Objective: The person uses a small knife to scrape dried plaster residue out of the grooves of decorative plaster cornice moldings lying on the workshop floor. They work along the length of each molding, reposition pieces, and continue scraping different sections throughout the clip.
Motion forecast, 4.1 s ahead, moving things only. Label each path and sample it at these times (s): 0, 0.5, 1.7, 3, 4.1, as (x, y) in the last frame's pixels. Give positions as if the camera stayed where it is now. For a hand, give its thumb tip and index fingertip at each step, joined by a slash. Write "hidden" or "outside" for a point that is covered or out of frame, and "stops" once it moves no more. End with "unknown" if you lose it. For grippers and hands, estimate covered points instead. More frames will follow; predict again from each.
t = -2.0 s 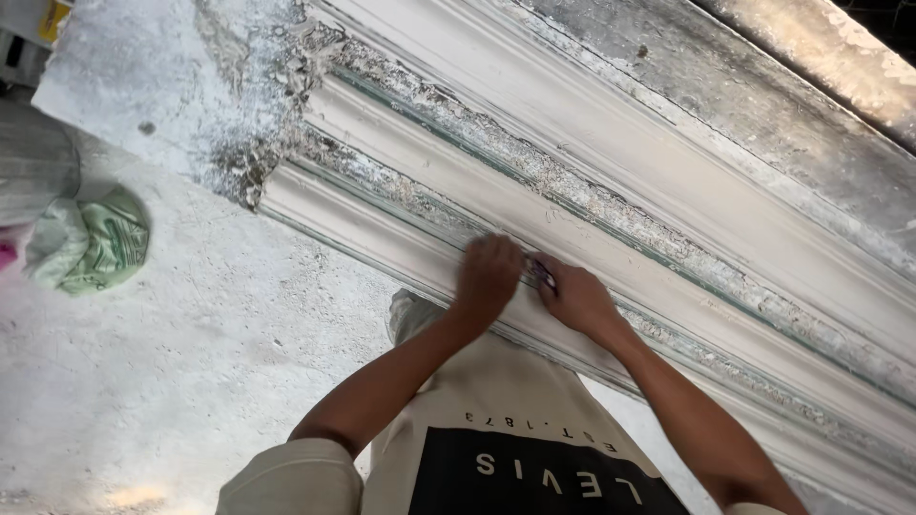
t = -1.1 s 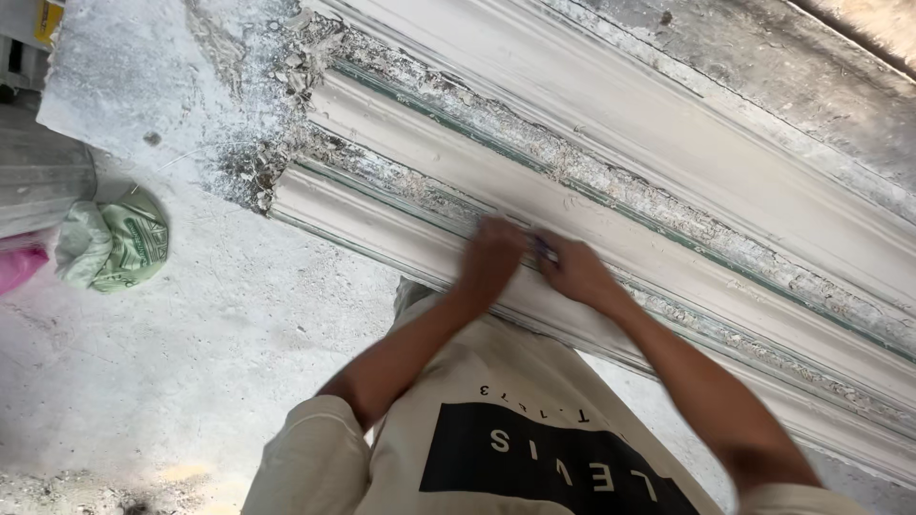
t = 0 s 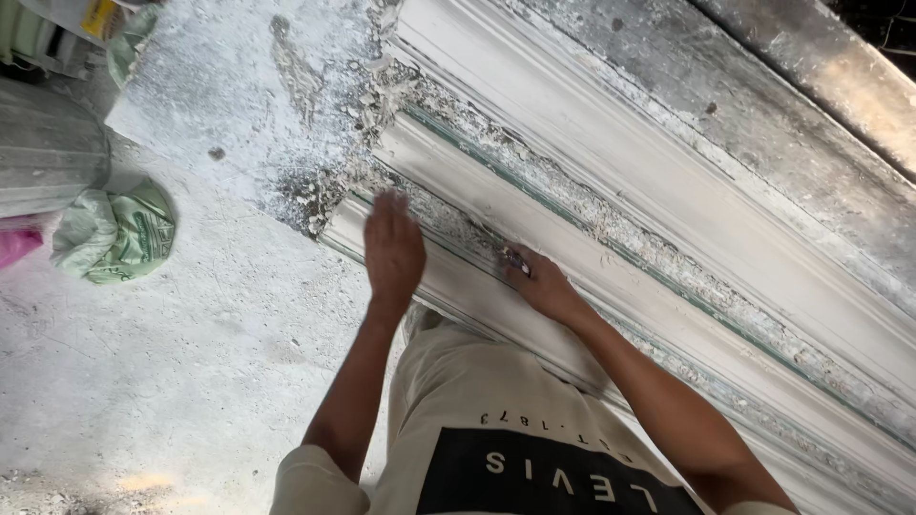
small knife with a purple handle: (510, 256) (464, 225) (487, 237) (516, 238) (599, 293)
left hand: (417, 217)/(408, 196) (394, 214)/(389, 189) (462, 259)/(459, 241) (504, 241)/(527, 244) (588, 291)/(590, 289)
right hand: (512, 272)/(510, 247) (464, 244)/(470, 222) (608, 321)/(615, 309) (672, 365)/(692, 367) (673, 364)/(694, 366)

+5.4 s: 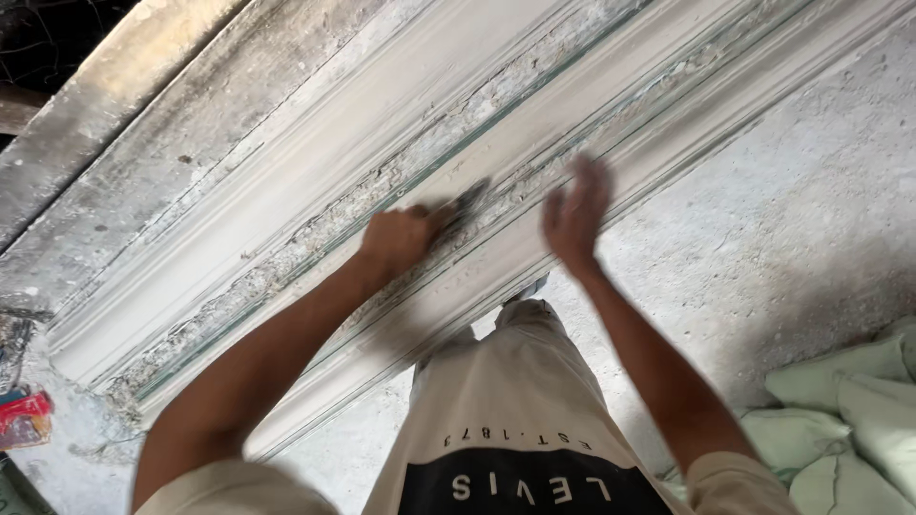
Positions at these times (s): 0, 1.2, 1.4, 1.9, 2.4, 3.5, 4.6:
small knife with a purple handle: (459, 205) (524, 151) (551, 131) (557, 129) (602, 96) (678, 40) outside
left hand: (433, 230)/(450, 205) (498, 175)/(512, 153) (536, 160)/(545, 130) (543, 144)/(548, 124) (578, 117)/(591, 96) (662, 62)/(665, 42) outside
right hand: (556, 184)/(578, 153) (615, 132)/(630, 114) (609, 136)/(624, 117) (598, 138)/(617, 120) (683, 116)/(700, 87) outside outside

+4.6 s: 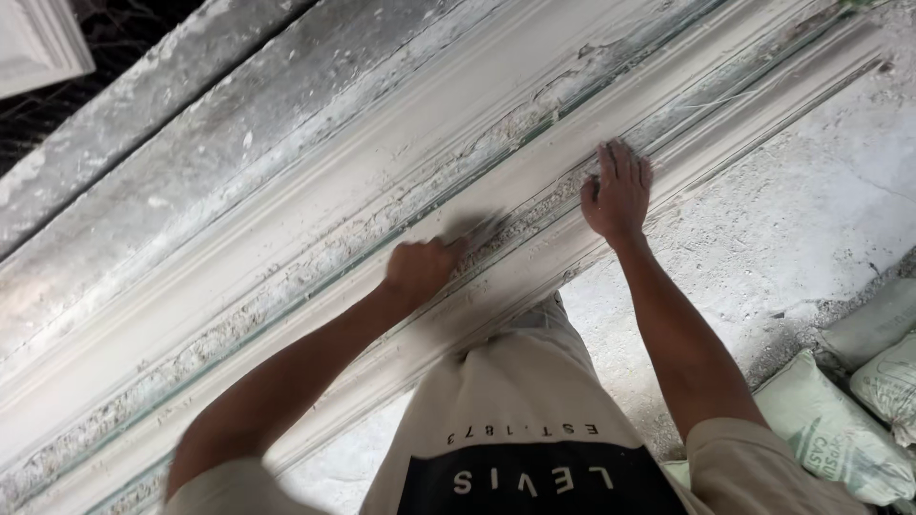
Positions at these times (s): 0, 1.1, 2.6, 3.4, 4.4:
small knife with a purple handle: (478, 235) (494, 221) (456, 261) (453, 268) (505, 228)
left hand: (446, 261)/(460, 238) (481, 242)/(493, 215) (429, 285)/(444, 258) (423, 302)/(440, 276) (482, 253)/(490, 228)
right hand: (589, 176)/(602, 142) (593, 178)/(602, 145) (586, 185)/(591, 147) (613, 165)/(599, 137) (618, 158)/(628, 116)

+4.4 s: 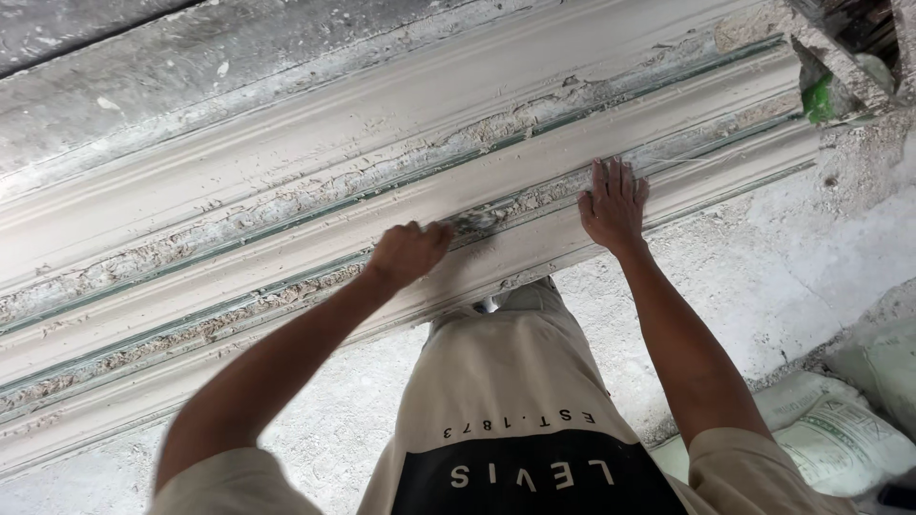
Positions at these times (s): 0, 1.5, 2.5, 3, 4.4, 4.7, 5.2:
small knife with a purple handle: (461, 227) (520, 203) (628, 164) (663, 152) (752, 120) (672, 139) (495, 272)
left hand: (432, 246)/(446, 224) (497, 225)/(510, 212) (610, 187)/(621, 173) (652, 175)/(658, 159) (743, 143)/(743, 125) (654, 168)/(669, 138) (511, 300)/(489, 280)
right hand: (580, 191)/(597, 155) (576, 208)/(593, 167) (734, 123)/(759, 90) (745, 127)/(768, 93) (746, 125)/(786, 94) (760, 125)/(770, 97) (668, 129)/(660, 118)

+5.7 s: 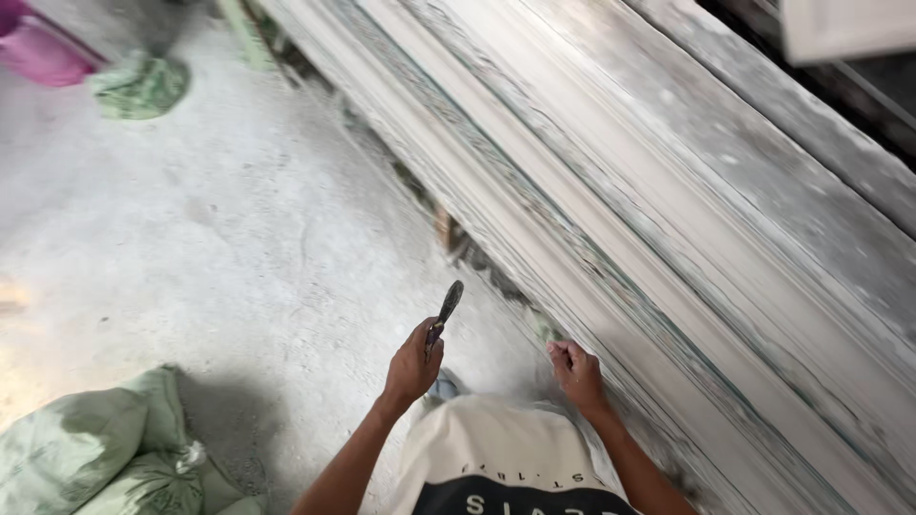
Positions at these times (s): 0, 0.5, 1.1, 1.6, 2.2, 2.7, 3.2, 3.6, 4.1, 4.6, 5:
small knife with a purple handle: (444, 315) (375, 282) (356, 106) (312, 12) (326, 7) (332, 9) outside (310, 11) (351, 50) (324, 17) (336, 28)
left hand: (440, 343)/(434, 319) (381, 289)/(371, 286) (340, 104)/(348, 111) (290, 12)/outside (308, 8)/(309, 13) (317, 10)/(318, 14) outside/(301, 11) (297, 8)/(305, 8) (337, 41)/(340, 43) (313, 2)/(325, 18) (325, 22)/(334, 24)
right hand: (552, 348)/(553, 347) (420, 261)/(416, 244) (356, 118)/(355, 92) (308, 20)/(321, 13) (320, 11)/(326, 6) (326, 12)/(334, 9) (275, 6)/outside (402, 146)/(445, 158) (398, 134)/(450, 183) (395, 148)/(447, 186) (393, 145)/(445, 185)

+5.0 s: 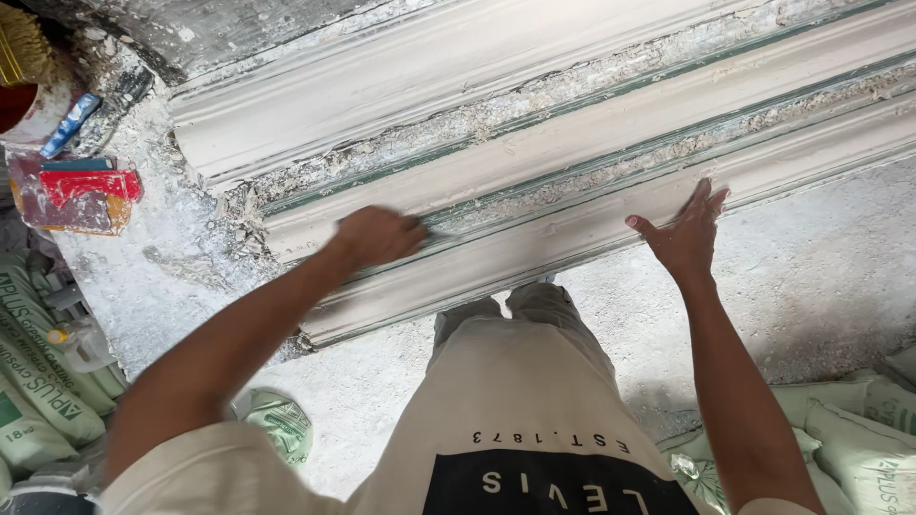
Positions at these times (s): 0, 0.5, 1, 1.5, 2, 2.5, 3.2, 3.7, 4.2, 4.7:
small knife with a purple handle: (425, 235) (494, 206) (432, 231) (569, 182) (715, 124) (723, 116) (740, 113) (894, 61) outside (912, 58)
left hand: (420, 248)/(412, 234) (491, 211)/(488, 209) (423, 242)/(423, 224) (555, 184)/(566, 170) (707, 134)/(699, 118) (693, 117)/(710, 104) (716, 118)/(728, 107) (880, 76)/(880, 57) (913, 52)/outside (889, 66)/(897, 52)
right hand: (626, 222)/(711, 180) (620, 218)/(709, 177) (616, 219)/(704, 177) (605, 218)/(686, 181) (718, 210)/(728, 183) (790, 162)/(868, 130) (779, 167)/(856, 136) (794, 171)/(835, 143) (891, 130)/outside outside

